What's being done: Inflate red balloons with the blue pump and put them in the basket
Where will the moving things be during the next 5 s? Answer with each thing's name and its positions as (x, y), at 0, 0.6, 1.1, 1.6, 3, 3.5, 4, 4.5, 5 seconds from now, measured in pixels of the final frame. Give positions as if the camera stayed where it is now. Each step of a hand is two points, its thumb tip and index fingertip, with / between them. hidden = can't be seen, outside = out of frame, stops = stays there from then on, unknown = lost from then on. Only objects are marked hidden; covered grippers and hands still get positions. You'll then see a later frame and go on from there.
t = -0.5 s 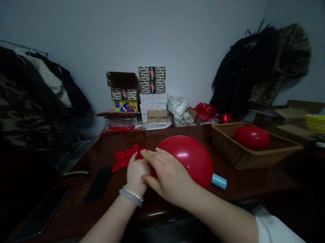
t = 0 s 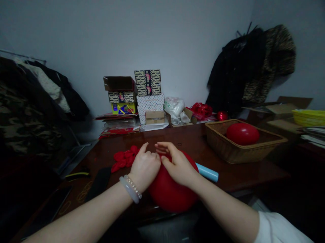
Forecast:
inflated red balloon: (174, 182) (176, 190) (178, 184) (183, 174) (175, 177) (170, 177) (169, 173) (168, 174) (167, 174)
left hand: (155, 159)/(156, 161) (164, 158)/(164, 158) (164, 160)/(163, 162) (170, 160)/(165, 167) (171, 152)/(169, 154) (166, 152)/(167, 147) (146, 179)/(146, 180) (145, 178)/(146, 180) (153, 148)/(154, 148)
right hand: (161, 158)/(157, 145) (170, 162)/(167, 149) (171, 160)/(166, 156) (169, 162)/(167, 161) (170, 156)/(169, 157) (171, 154)/(170, 158) (171, 152)/(169, 154) (167, 153)/(166, 156) (163, 153)/(162, 156)

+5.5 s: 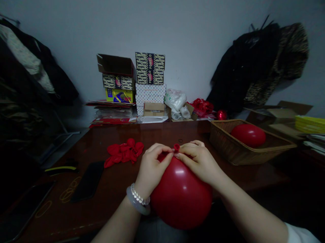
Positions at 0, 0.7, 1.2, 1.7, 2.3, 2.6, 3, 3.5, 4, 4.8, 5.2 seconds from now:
inflated red balloon: (181, 192) (184, 189) (183, 189) (183, 190) (182, 188) (183, 187) (184, 188) (184, 187) (185, 187) (185, 171) (184, 182)
left hand: (171, 154)/(173, 154) (172, 153)/(171, 157) (171, 150)/(176, 153) (171, 151)/(176, 143) (171, 149)/(174, 142) (175, 159)/(176, 147) (181, 157)/(184, 148) (172, 153)/(177, 153) (172, 153)/(176, 152) (179, 161)/(185, 162) (180, 163)/(185, 164)
right hand: (177, 154)/(175, 157) (180, 156)/(177, 158) (179, 157)/(177, 160) (176, 159)/(178, 163) (178, 159)/(175, 161) (180, 155)/(176, 157) (179, 156)/(178, 160) (176, 157)/(174, 156) (178, 158)/(173, 152) (187, 155)/(179, 153) (187, 158)/(180, 159)

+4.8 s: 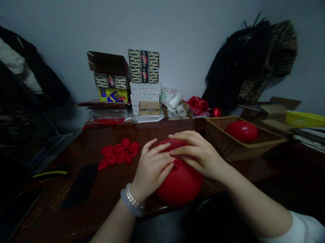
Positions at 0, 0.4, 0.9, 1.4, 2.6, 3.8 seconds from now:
inflated red balloon: (177, 173) (176, 184) (175, 184) (173, 180) (173, 174) (172, 174)
small pink rubber band: hidden hidden (176, 160) (171, 152) (174, 146) (167, 151)
left hand: (172, 163)/(178, 163) (173, 164)/(177, 165) (170, 161)/(175, 162) (164, 152)/(169, 149) (168, 157)/(174, 154) (164, 154)/(169, 154)
right hand: (179, 156)/(171, 154) (179, 159)/(173, 160) (182, 157)/(181, 161) (177, 154)/(177, 154) (178, 142)/(175, 134) (168, 156)/(167, 147)

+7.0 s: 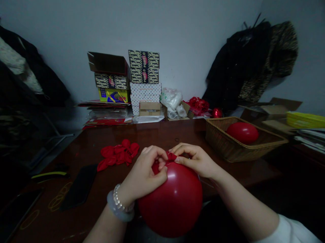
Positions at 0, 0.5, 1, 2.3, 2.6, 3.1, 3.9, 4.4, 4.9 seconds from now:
inflated red balloon: (170, 195) (170, 192) (172, 188) (171, 183) (170, 182) (172, 182) (173, 185) (173, 185) (173, 175)
left hand: (161, 167)/(166, 162) (168, 166)/(158, 173) (163, 151)/(165, 142) (167, 156)/(170, 155) (165, 155)/(167, 155) (168, 158)/(170, 158) (164, 152)/(165, 152) (164, 153)/(165, 152) (151, 145)/(150, 143)
right hand: (176, 160)/(173, 159) (175, 161)/(173, 160) (173, 159)/(171, 159) (170, 157)/(171, 160) (170, 157)/(170, 156) (174, 153)/(168, 149) (176, 153)/(173, 154) (173, 153)/(169, 152) (187, 152)/(182, 145)

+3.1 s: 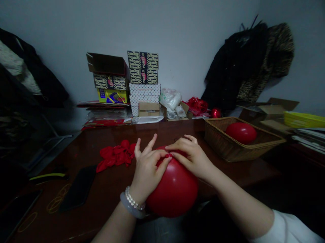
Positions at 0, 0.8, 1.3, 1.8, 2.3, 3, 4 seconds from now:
inflated red balloon: (172, 182) (172, 185) (172, 185) (173, 175) (165, 156) (173, 148) (230, 120)
left hand: (168, 158)/(169, 158) (164, 153)/(165, 152) (164, 154)/(165, 153) (151, 146)/(150, 144) (135, 142)/(134, 140) (143, 145)/(135, 135) (222, 142)/(232, 124)
right hand: (173, 153)/(167, 150) (175, 153)/(173, 154) (173, 153)/(169, 153) (186, 153)/(181, 145) (174, 183)/(193, 142) (180, 171)/(189, 150) (240, 143)/(259, 127)

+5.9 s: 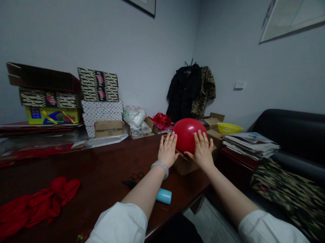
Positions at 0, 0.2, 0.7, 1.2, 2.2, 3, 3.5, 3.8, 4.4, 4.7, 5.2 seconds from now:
uninflated red balloon: hidden hidden hidden hidden hidden (32, 222) (75, 228) (77, 221) (84, 221) (78, 225) (85, 221)
left hand: (178, 153)/(178, 135) (179, 153)/(178, 135) (172, 157)/(168, 138) (124, 186)/(116, 165) (58, 228)/(51, 210) (41, 215)/(48, 204) (63, 222)/(74, 209) (60, 221)/(69, 209) (75, 223)/(80, 221) (76, 213)/(91, 223) (71, 216)/(78, 227)
right hand: (187, 149)/(196, 134) (186, 149)/(194, 134) (178, 153)/(184, 139) (132, 182)/(132, 164) (94, 224)/(93, 203) (91, 230)/(90, 209) (76, 241)/(78, 238) (86, 221)/(89, 225) (83, 222)/(84, 222) (81, 230)/(74, 229) (85, 224)/(83, 214)

